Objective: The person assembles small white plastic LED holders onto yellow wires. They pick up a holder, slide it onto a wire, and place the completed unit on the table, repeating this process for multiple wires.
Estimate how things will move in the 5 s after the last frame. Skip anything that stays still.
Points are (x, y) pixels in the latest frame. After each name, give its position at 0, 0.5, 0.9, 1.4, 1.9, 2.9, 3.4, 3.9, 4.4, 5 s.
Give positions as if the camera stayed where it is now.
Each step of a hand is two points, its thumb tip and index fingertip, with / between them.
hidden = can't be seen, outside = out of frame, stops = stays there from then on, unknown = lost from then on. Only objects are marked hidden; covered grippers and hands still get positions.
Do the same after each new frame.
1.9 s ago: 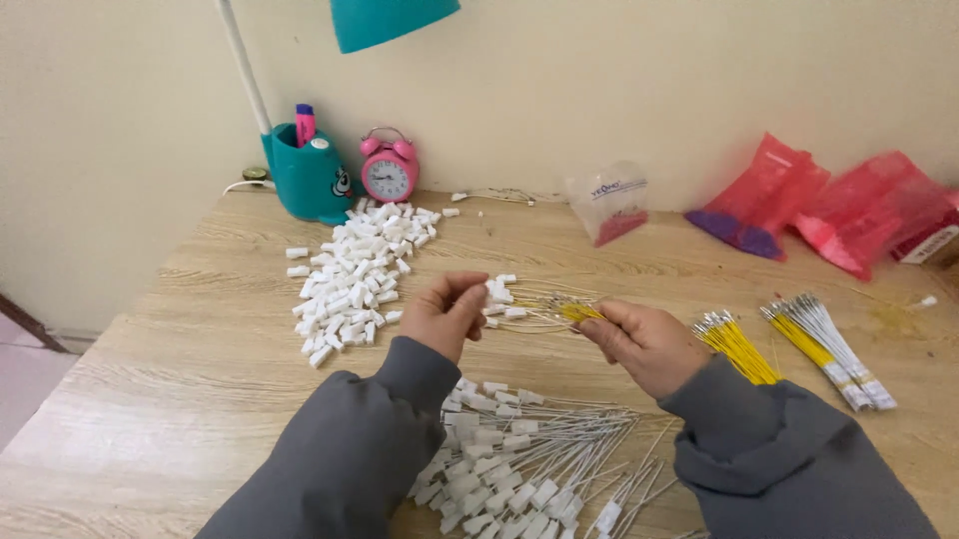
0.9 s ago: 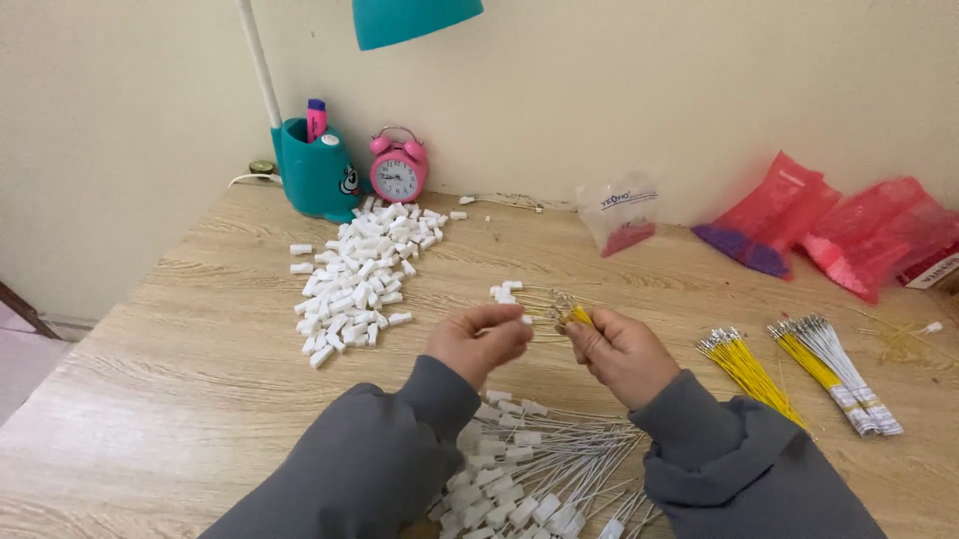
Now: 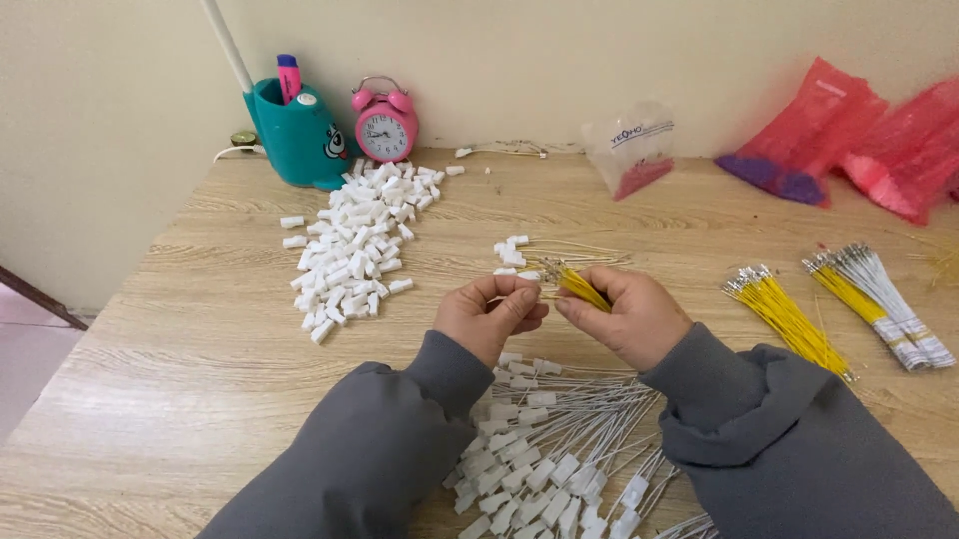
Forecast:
bunch of yellow wires: (578, 286) (588, 281) (589, 285) (592, 281) (591, 281) (576, 293) (582, 278) (705, 194) (619, 237) (605, 248)
white holder with wire: (530, 285) (531, 293) (526, 297) (527, 295) (531, 298) (535, 308) (533, 302) (514, 297) (496, 291) (496, 291)
left hand: (535, 291)/(536, 290) (525, 291)/(530, 277) (516, 290)/(520, 272) (517, 294)/(521, 271) (525, 299)/(522, 276) (529, 309)/(527, 291) (528, 306)/(523, 286) (537, 335)/(538, 313) (549, 377)/(550, 364) (514, 363)/(516, 350)
right hand: (559, 303)/(559, 295) (563, 295)/(570, 292) (574, 301)/(575, 294) (576, 300)/(576, 290) (572, 300)/(574, 291) (561, 310)/(561, 302) (573, 296)/(566, 290) (689, 199)/(673, 212) (610, 236)/(613, 267) (593, 249)/(601, 281)

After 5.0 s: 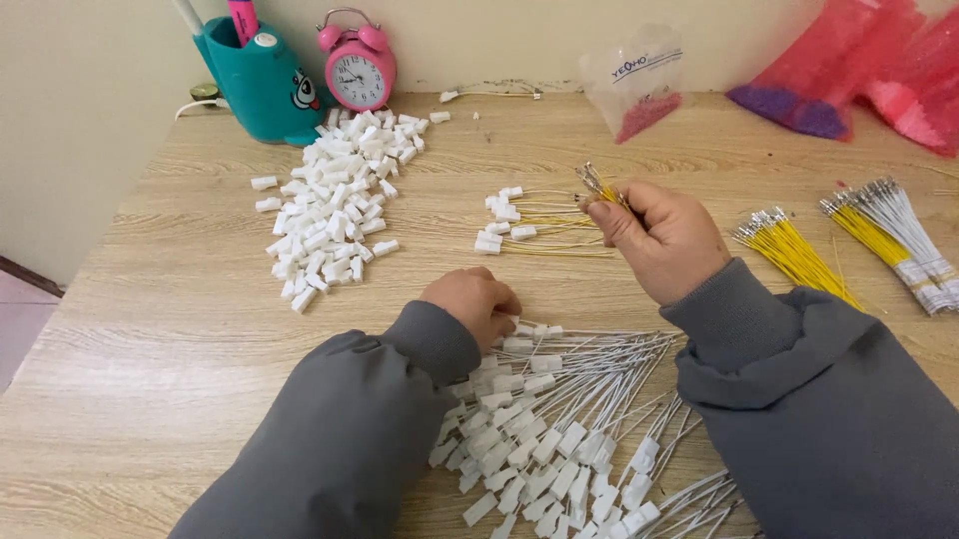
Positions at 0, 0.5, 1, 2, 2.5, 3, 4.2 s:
bunch of yellow wires: (605, 193) (584, 224) (560, 247) (589, 237) (580, 244) (575, 251) (593, 205)
white holder with wire: (518, 326) hidden hidden (518, 251) (528, 257) (531, 265) (509, 257)
left hand: (510, 322)/(512, 308) (520, 266)/(531, 253) (533, 262)/(531, 252) (506, 252)/(516, 238) (514, 255)/(524, 244) (518, 262)/(528, 252) (558, 330)/(556, 319)
right hand: (591, 195)/(600, 231) (572, 231)/(577, 251) (552, 252)/(558, 277) (572, 251)/(573, 251) (567, 257)/(569, 258) (562, 264)/(558, 260) (585, 208)/(593, 234)

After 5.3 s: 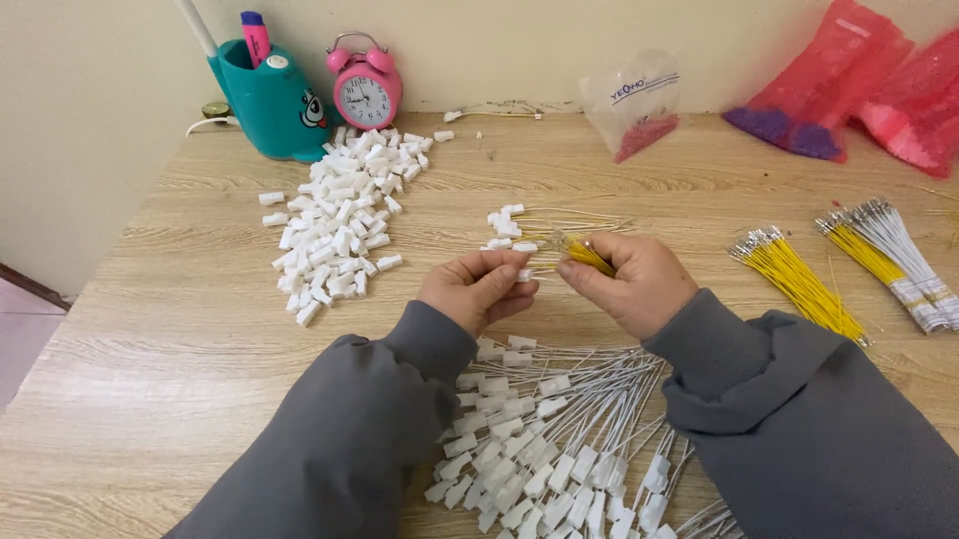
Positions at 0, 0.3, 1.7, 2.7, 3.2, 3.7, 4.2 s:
bunch of yellow wires: (586, 256) (586, 256) (573, 244) (562, 261) (572, 262) (585, 253) (575, 258)
white holder with wire: (521, 341) (521, 341) (521, 341) (530, 296) (525, 283) (521, 270) (525, 273)
left hand: (516, 269)/(524, 259) (514, 271)/(519, 255) (519, 272)/(524, 258) (534, 301)/(535, 278) (531, 279)/(529, 270) (510, 267)/(522, 260) (510, 259)/(527, 262)

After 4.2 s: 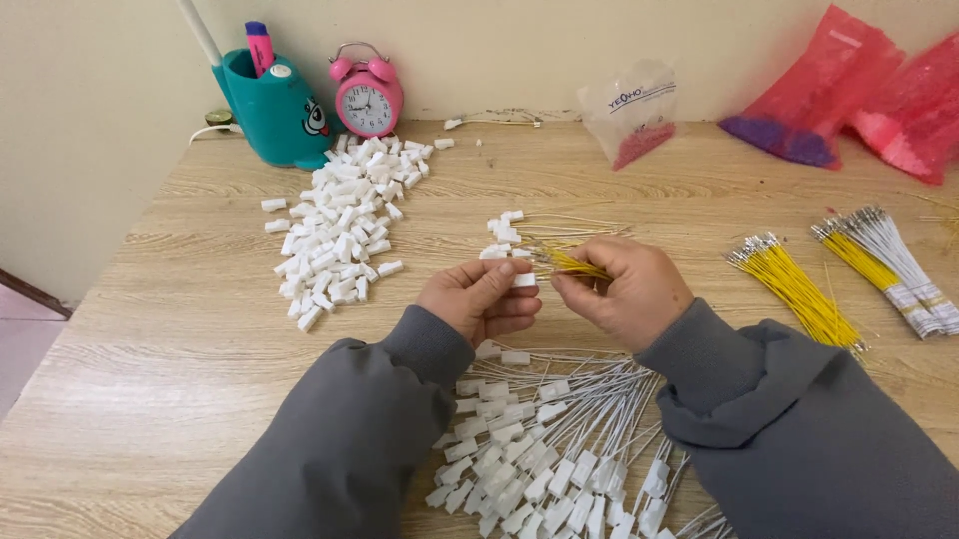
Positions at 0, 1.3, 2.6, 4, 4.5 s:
bunch of yellow wires: (574, 265) (638, 197) (559, 270) (572, 270) (578, 251)
white holder with wire: (524, 280) (499, 303) stops
white holder with wire: hidden (469, 328) hidden (528, 281) (514, 275)
left hand: (510, 265)/(527, 269) (465, 324)/(470, 305) (513, 274)/(510, 269) (520, 275)/(526, 269) (510, 266)/(511, 258)
right hand: (559, 279)/(561, 273) (627, 199)/(626, 211) (552, 280)/(551, 274) (558, 281)/(561, 276) (571, 255)/(567, 258)

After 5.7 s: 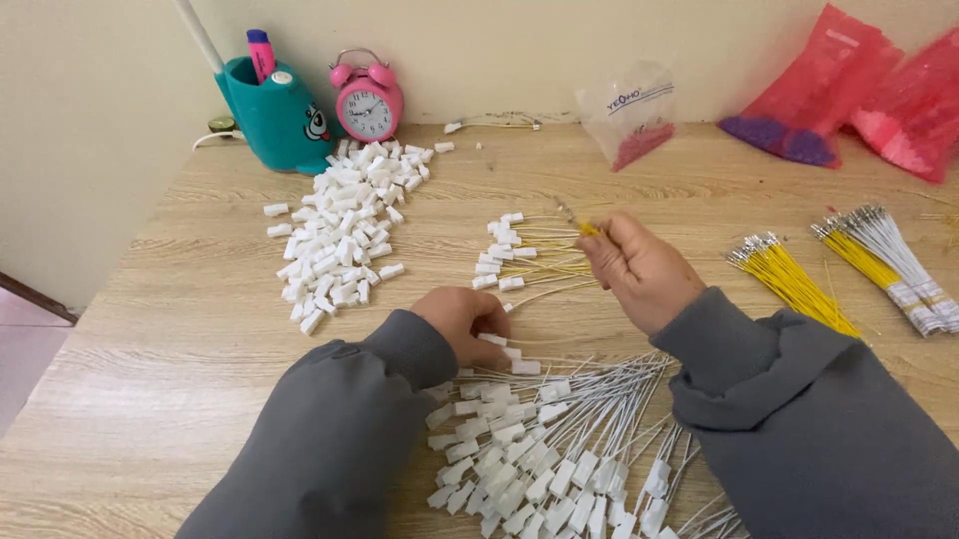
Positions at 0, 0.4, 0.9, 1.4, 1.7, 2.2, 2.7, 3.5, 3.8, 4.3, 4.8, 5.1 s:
bunch of yellow wires: (586, 228) (562, 259) (549, 248) (549, 277) (553, 272) (582, 261) (569, 268) (561, 277) (559, 277) stops
white holder with wire: (493, 340) (514, 331) hidden hidden hidden (517, 284) (515, 280) (519, 284) stops
left hand: (505, 360)/(504, 333) (508, 324)/(508, 308) (495, 288)/(505, 271) (528, 280)/(524, 278) (524, 282)/(526, 279) (507, 286)/(517, 272) (504, 281)/(516, 269) (507, 279)/(515, 273) (509, 281)/(515, 276) stops
right hand: (588, 232)/(589, 258) (561, 267)/(562, 282) (548, 257)/(545, 264) (547, 281)/(550, 294) (544, 284)/(546, 292) (567, 272)/(570, 268) (556, 278)/(557, 277) (555, 284)/(551, 276) stops

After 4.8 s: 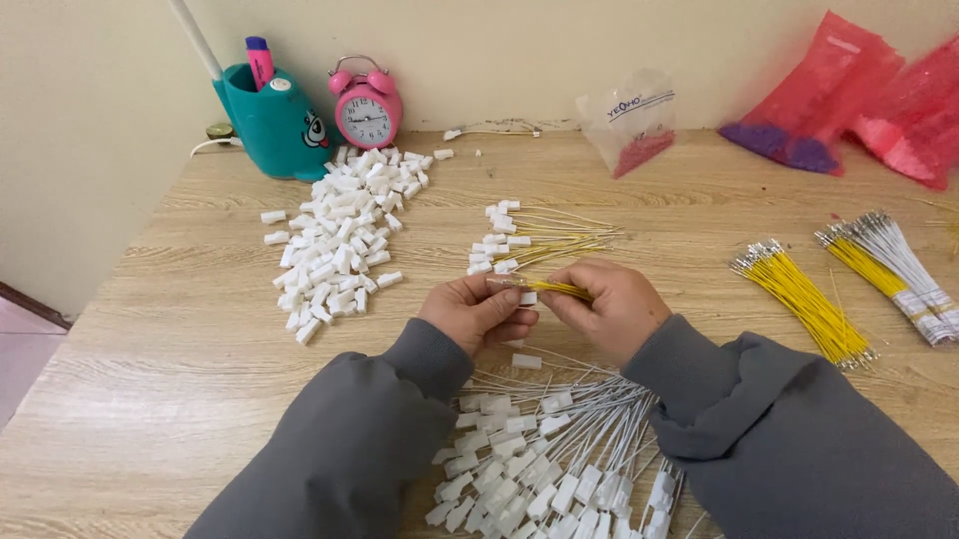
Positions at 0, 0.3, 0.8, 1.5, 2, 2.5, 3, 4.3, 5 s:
bunch of yellow wires: (554, 286) (553, 283) (639, 196) (566, 267) (558, 280) (561, 279) (585, 272) (573, 286) (627, 224)
white holder with wire: (527, 298) (525, 297) (489, 288) hidden hidden hidden hidden hidden hidden
white holder with wire: (511, 339) (511, 339) (511, 339) hidden hidden hidden (527, 302) (529, 296) (506, 289)
left hand: (520, 294)/(521, 292) (516, 293)/(522, 287) (501, 303)/(501, 264) (519, 295)/(527, 280) (521, 285)/(525, 274) (527, 289)/(530, 287) (522, 290)/(530, 284) (526, 299)/(530, 275) (502, 294)/(512, 276)
right hand: (552, 297)/(545, 291) (550, 292)/(547, 290) (640, 211)/(635, 238) (574, 275)/(569, 280) (568, 285)/(560, 291) (557, 285)/(552, 291) (563, 284)/(564, 277) (563, 300)/(560, 299) (620, 220)/(605, 231)

